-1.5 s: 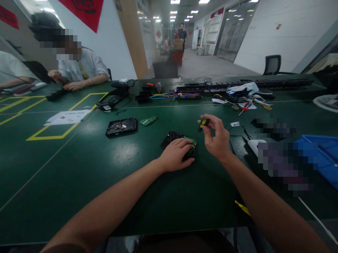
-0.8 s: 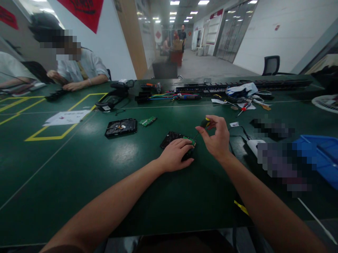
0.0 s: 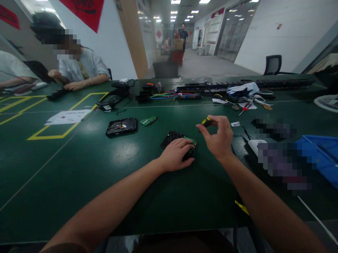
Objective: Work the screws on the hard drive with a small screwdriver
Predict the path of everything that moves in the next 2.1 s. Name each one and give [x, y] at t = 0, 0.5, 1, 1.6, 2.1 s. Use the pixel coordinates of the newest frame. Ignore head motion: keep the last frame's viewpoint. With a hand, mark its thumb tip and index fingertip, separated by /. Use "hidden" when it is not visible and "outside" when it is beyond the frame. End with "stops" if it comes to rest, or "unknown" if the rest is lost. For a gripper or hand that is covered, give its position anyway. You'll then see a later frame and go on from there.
right hand: [200, 125]/[207, 117] [203, 124]/[202, 113] [204, 120]/[199, 120] [197, 119]/[202, 119] [208, 118]/[198, 118]

